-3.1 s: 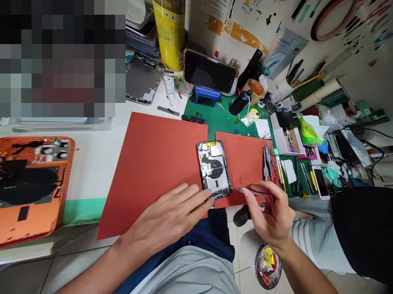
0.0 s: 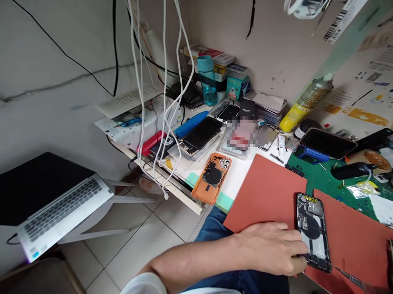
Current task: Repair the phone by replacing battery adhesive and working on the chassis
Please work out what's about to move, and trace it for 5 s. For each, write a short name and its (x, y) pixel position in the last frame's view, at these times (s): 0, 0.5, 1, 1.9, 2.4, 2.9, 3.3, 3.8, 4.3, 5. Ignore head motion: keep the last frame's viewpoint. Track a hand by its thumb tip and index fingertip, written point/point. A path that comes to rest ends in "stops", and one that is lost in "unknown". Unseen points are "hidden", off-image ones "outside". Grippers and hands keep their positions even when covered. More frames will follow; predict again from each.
silver precision screwdriver with red cap: hidden hidden (376, 290) outside outside outside outside outside outside outside
left hand: (300, 259)/(292, 260) (299, 257)/(293, 260) (304, 261)/(296, 257) (348, 268)/(349, 267) (358, 244)/(352, 249) (360, 237)/(350, 242) (363, 239)/(355, 242) (343, 229)/(365, 237) (326, 214)/(351, 223) (308, 266)/(334, 244)

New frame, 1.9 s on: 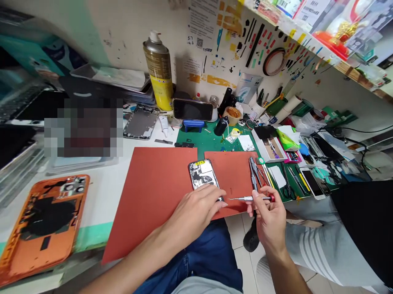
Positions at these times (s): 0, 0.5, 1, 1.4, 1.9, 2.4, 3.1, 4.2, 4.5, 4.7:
silver precision screwdriver with red cap: (252, 198) (269, 206) (273, 210) (274, 208) (266, 205) (267, 206) (242, 204) (234, 204) stops
left hand: (224, 201)/(227, 199) (234, 177)/(234, 182) (237, 171)/(237, 177) (238, 171)/(239, 175) (227, 173)/(240, 168) (211, 172)/(228, 166) (211, 219)/(223, 188) (213, 217)/(225, 191) stops
right hand: (254, 192)/(260, 191) (274, 201)/(278, 200) (277, 206)/(281, 205) (278, 205)/(283, 204) (269, 200)/(275, 200) (268, 202)/(275, 201) (240, 203)/(243, 200) (231, 206)/(231, 212) stops

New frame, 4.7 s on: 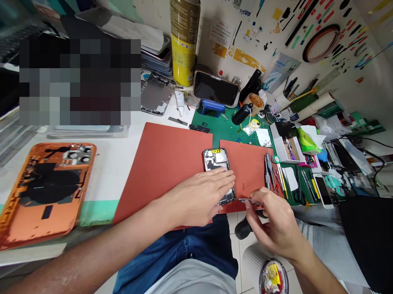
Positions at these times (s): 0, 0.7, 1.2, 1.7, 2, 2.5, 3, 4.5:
silver precision screwdriver with red cap: (251, 202) (254, 202) (256, 202) (271, 196) (273, 197) (284, 202) (287, 208) (259, 208)
left hand: (223, 208)/(235, 184) (223, 208)/(236, 184) (222, 208)/(236, 183) (229, 206)/(236, 183) (247, 195)/(244, 192) (252, 174)/(248, 178) (258, 171)/(251, 175) (222, 210)/(231, 188)
right hand: (248, 203)/(249, 208) (250, 204)/(250, 205) (249, 205)/(250, 200) (275, 192)/(282, 192) (278, 192)/(283, 193) (290, 199)/(293, 201) (292, 204)/(293, 205) (254, 208)/(260, 206)

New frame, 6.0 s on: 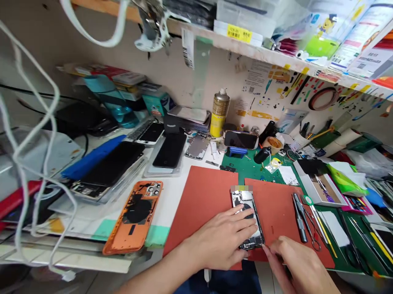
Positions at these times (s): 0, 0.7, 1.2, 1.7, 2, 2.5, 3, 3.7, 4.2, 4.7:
silver precision screwdriver with red cap: (273, 252) (274, 248) (274, 245) (280, 250) (291, 251) (309, 248) (318, 253) (332, 268) (331, 265) (335, 268)
left hand: (252, 255)/(262, 230) (252, 256)/(261, 230) (250, 253)/(259, 228) (251, 253)/(260, 228) (252, 253)/(260, 228) (269, 236)/(269, 235) (285, 232)/(281, 238) (280, 210)/(279, 214) stops

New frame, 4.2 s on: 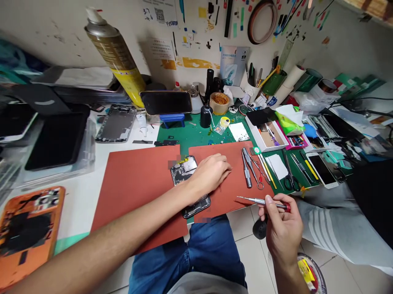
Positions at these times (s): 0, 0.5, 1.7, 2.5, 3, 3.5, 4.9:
silver precision screwdriver with red cap: (264, 203) (266, 204) (213, 213) (192, 212) (192, 212) (192, 213) (225, 202)
left hand: (228, 170)/(229, 173) (227, 169)/(228, 174) (188, 224)/(190, 208) (185, 221)/(190, 209) (181, 218)/(190, 208) (182, 219)/(190, 207) (184, 215)/(190, 207)
right hand: (266, 198)/(273, 198) (268, 200)/(276, 199) (210, 214)/(207, 211) (190, 219)/(188, 221) (189, 215)/(187, 221) (193, 218)/(185, 219) (222, 195)/(235, 194)

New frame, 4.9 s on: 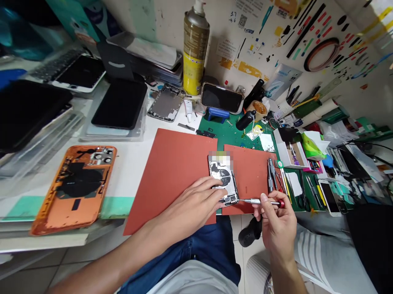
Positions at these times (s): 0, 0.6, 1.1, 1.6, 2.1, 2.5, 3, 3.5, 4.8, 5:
silver precision screwdriver with red cap: (261, 202) (263, 204) (280, 218) (280, 219) (285, 219) (219, 222) (208, 208) (211, 213) stops
left hand: (224, 203)/(227, 198) (241, 202)/(243, 206) (255, 171)/(253, 175) (256, 172)/(253, 174) (263, 177)/(250, 183) (214, 215)/(225, 224) (207, 213)/(221, 205) (210, 218)/(220, 208) stops
right hand: (263, 196)/(269, 198) (267, 198)/(268, 199) (289, 215)/(287, 217) (287, 216)/(285, 218) (295, 219)/(290, 220) (246, 222)/(231, 219) (237, 203)/(231, 198) (235, 199)/(230, 199) stops

